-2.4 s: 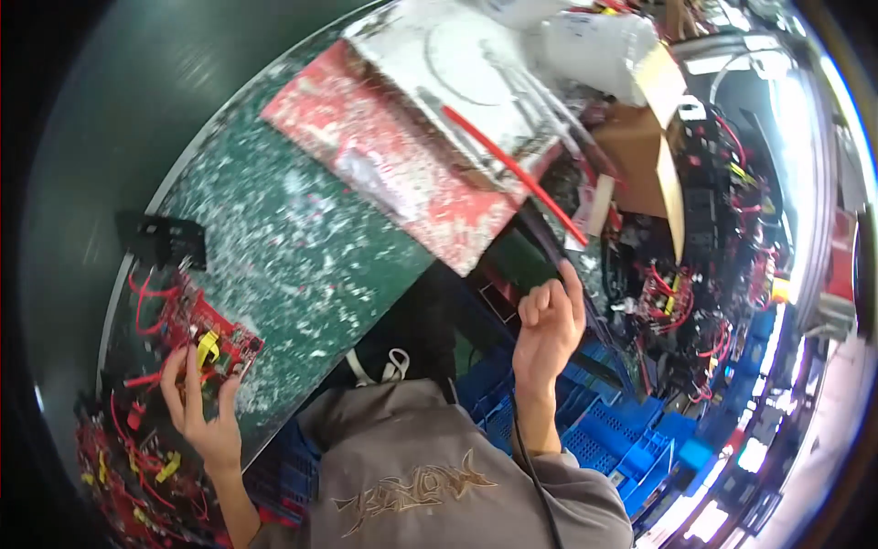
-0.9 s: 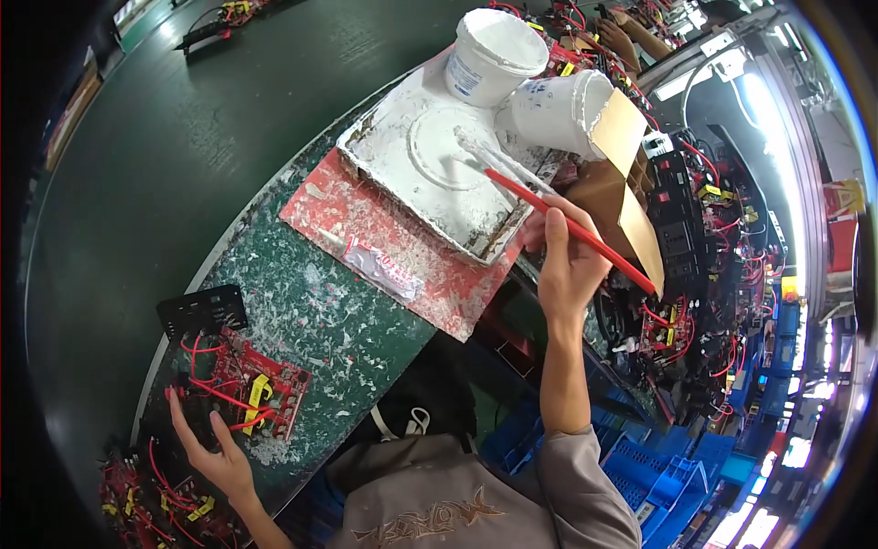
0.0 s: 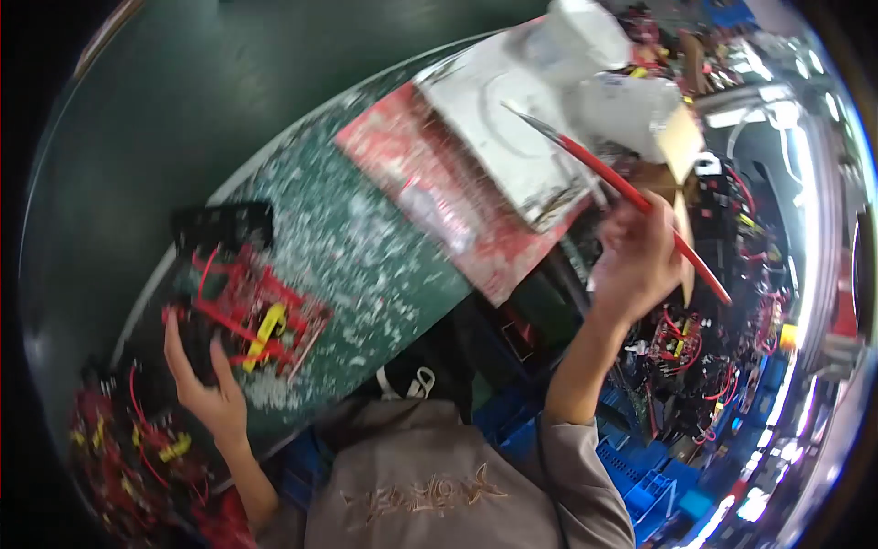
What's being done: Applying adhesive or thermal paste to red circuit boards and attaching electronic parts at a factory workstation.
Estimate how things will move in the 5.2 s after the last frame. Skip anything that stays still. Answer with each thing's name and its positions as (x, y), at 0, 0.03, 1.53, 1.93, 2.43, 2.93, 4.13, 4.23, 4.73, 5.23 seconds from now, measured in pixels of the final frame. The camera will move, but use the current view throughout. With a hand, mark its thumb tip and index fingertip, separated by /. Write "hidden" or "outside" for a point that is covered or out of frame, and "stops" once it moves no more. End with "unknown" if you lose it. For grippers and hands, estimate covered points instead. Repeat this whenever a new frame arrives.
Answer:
red-handled paintbrush: (620, 187) (612, 195) (432, 368) (449, 356) (449, 346) (445, 337) (498, 262) (490, 249) (502, 222) (540, 282)
red circuit board with black end panels: (265, 320) (265, 320) (271, 306) (274, 303) (273, 299) (273, 297) (72, 169) (57, 218) stops
red circuit board with black end panels: hidden hidden hidden hidden hidden hidden (161, 18) (161, 18) (144, 46) (151, 253)
left hand: (206, 342)/(171, 313) (206, 343)/(171, 314) (214, 311)/(173, 281) (213, 315)/(179, 284) (210, 313)/(176, 283) (203, 316)/(166, 289) unknown
right hand: (654, 203)/(639, 191) (659, 221)/(643, 208) (414, 421)/(419, 389) (440, 401)/(439, 378) (438, 387)/(437, 362) (439, 386)/(446, 358) (522, 271)/(503, 262) (510, 252)/(493, 245) (546, 232)/(524, 220) (598, 322)/(570, 293)

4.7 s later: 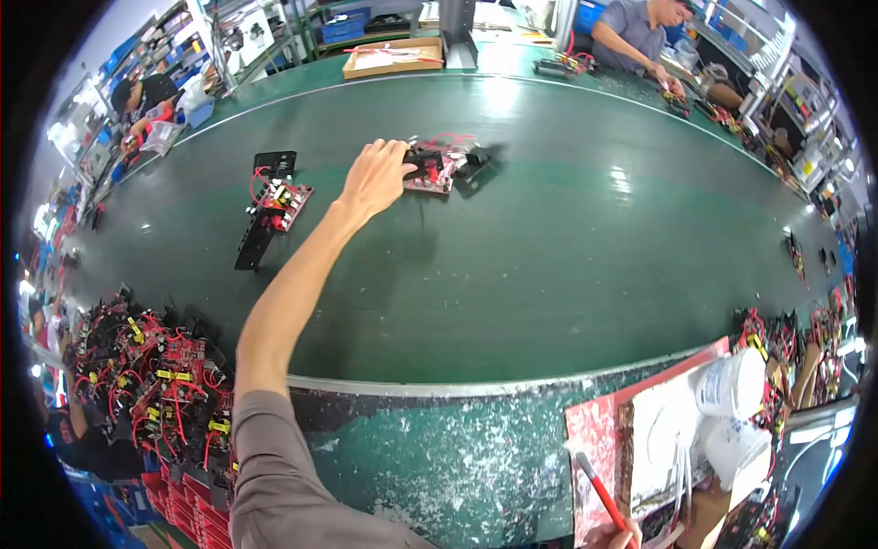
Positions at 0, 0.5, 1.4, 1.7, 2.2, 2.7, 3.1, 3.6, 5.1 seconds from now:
red-handled paintbrush: (606, 501) outside outside outside outside outside outside (679, 511) outside
red circuit board with black end panels: (432, 165) (435, 456) (439, 472) (440, 471) (442, 479) (449, 479) (440, 474) (438, 467) (449, 475)
left hand: (411, 166)/(404, 153) (358, 426)/(359, 407) (407, 501)/(428, 462) (406, 495)/(420, 462) (403, 504)/(411, 487) (429, 514)/(425, 486) (417, 489)/(422, 466) (420, 483)/(425, 462) (411, 485)/(436, 476)
right hand: (632, 532)/(625, 520) outside outside outside outside outside outside (678, 500)/(685, 492) outside

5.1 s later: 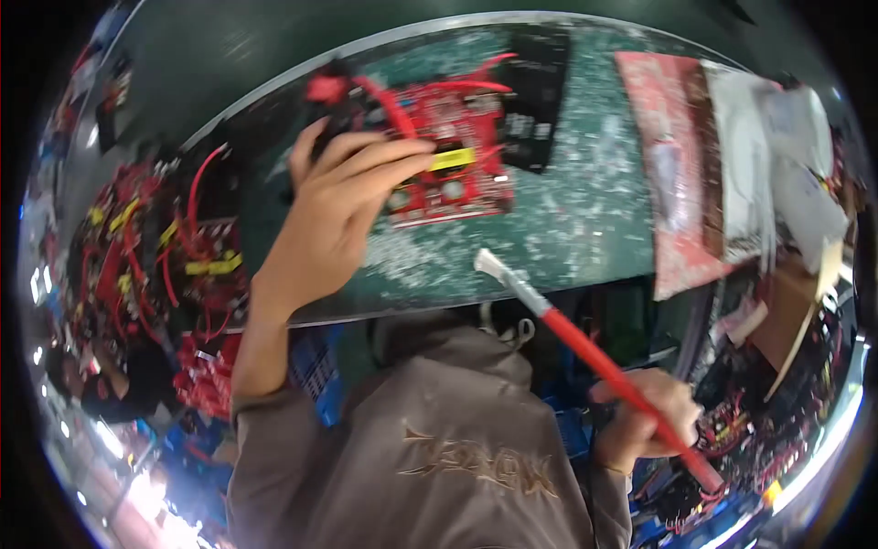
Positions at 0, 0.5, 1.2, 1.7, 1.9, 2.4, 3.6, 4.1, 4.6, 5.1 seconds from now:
red-handled paintbrush: (601, 364) (494, 329) (531, 330) (549, 326) (552, 335) (640, 314) (675, 270) (761, 310) (767, 269) (778, 305)
red circuit board with black end panels: (442, 154) (421, 163) (421, 161) (423, 166) (425, 168) (367, 52) outside stops
red circuit board with black end panels: hidden hidden hidden hidden hidden outside outside (491, 33) (419, 170) (409, 163)
left hand: (384, 187)/(422, 163) (367, 188)/(407, 171) (368, 187)/(402, 168) (356, 184)/(383, 167) (328, 174)/(304, 141) outside outside (210, 42)/outside (275, 206)/(254, 133) (395, 240)/(401, 159)
right hand: (621, 405)/(631, 388) (502, 353)/(506, 330) (536, 368)/(553, 336) (557, 368)/(572, 336) (558, 386)/(576, 355) (659, 361)/(660, 333) (698, 288)/(686, 270) (767, 326)/(763, 308) (777, 265)/(768, 255) (788, 322)/(781, 306)

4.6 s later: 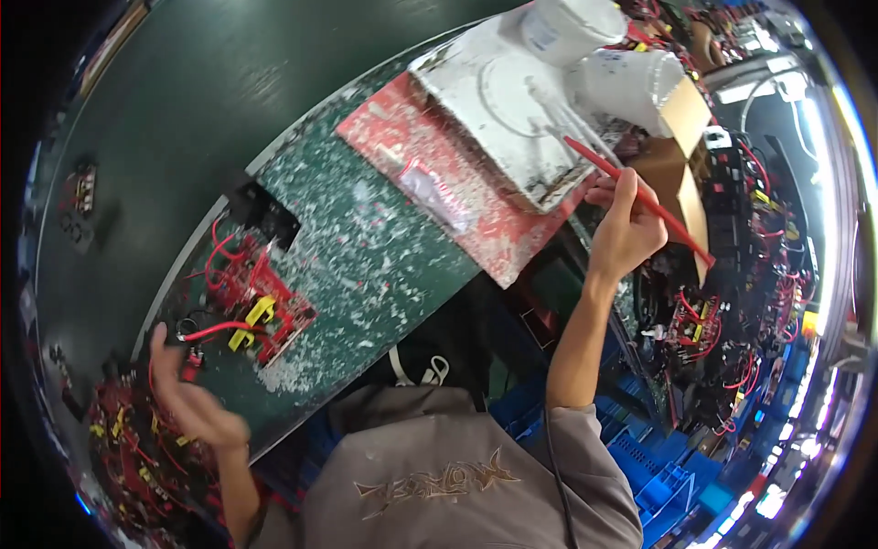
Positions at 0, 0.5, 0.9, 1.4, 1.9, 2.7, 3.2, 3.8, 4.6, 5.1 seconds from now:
red-handled paintbrush: (624, 183) (654, 209) (616, 255) (539, 292) (480, 326) (342, 401) (359, 389) (371, 378) (385, 367) (459, 339)
red circuit board with black end panels: (261, 309) (259, 304) (257, 302) (253, 309) (255, 308) (246, 316) (250, 315) (253, 314) (252, 315) (222, 286)
left hand: (192, 373)/(162, 336) (284, 357)/(254, 303) (282, 357)/(238, 323) (293, 341)/(236, 324) (297, 326)/(240, 327) (234, 339)/(236, 320) (235, 338)/(238, 322) (233, 337)/(236, 321) (204, 358)/(199, 357) (170, 255)/(142, 246)
right hand: (630, 172)/(619, 169) (673, 218)/(660, 206) (664, 301)/(647, 275) (606, 348)/(581, 312) (545, 377)/(522, 337) (354, 420)/(352, 395) (375, 425)/(381, 389) (381, 403)/(386, 373) (401, 403)/(403, 365) (495, 376)/(491, 343)

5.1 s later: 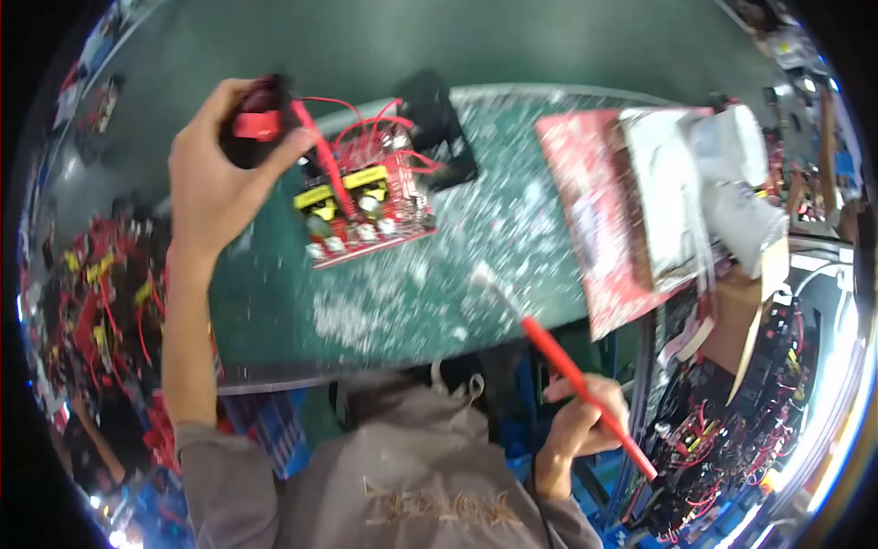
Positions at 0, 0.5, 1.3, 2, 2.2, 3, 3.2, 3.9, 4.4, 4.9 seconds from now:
red-handled paintbrush: (565, 368) (592, 361) (526, 332) (479, 384) (474, 393) (557, 366) (555, 372) (649, 382) (684, 361) (705, 279)
red circuit board with black end panels: (364, 192) (255, 108) (158, 37) (158, 37) (158, 37) hidden hidden hidden hidden hidden
red circuit board with black end panels: (184, 334) (184, 334) (184, 334) (184, 334) (184, 334) (182, 338) (183, 349) (331, 275) (340, 249) (329, 249)
right hand: (588, 413)/(588, 383) (588, 357)/(595, 339) (590, 372)/(574, 344) (541, 414)/(529, 377) (541, 433)/(528, 390) (614, 402)/(599, 368) (601, 408)/(593, 376) (669, 420)/(670, 395) (693, 413)/(690, 390) (713, 285)/(708, 279)

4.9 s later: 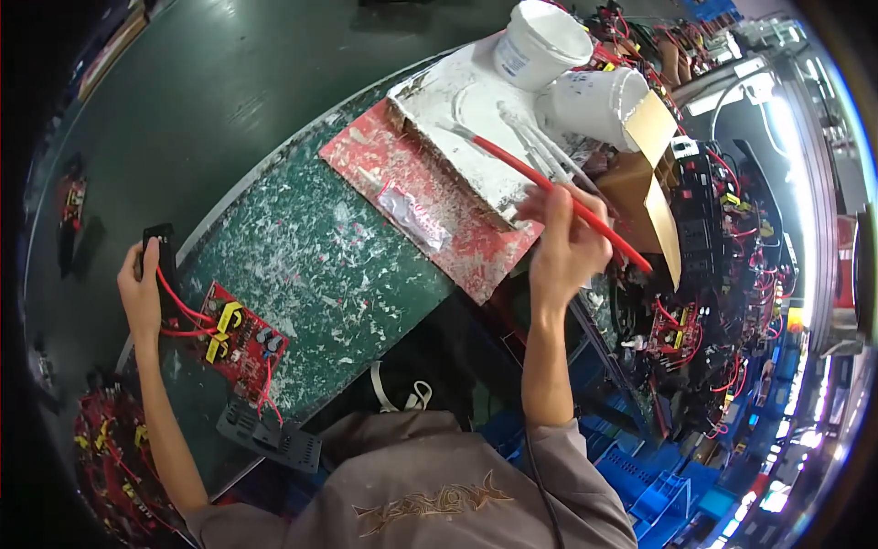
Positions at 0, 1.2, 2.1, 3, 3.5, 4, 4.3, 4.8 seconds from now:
red-handled paintbrush: (549, 188) (510, 218) stops
white and red adhesive tube: (412, 217) (399, 272) (300, 399) (293, 396) (296, 396) (296, 395) (297, 395) (303, 399)
left hand: (148, 242)/(154, 248) (145, 253)/(144, 246) (171, 402)/(162, 378) unknown
right hand: (562, 189)/(558, 185) (370, 250)/(382, 246) (271, 388)/(296, 390) (265, 379)/(286, 382) (269, 380)/(286, 385) (267, 379)/(286, 385) (267, 380)/(287, 386) (270, 382)/(297, 384)

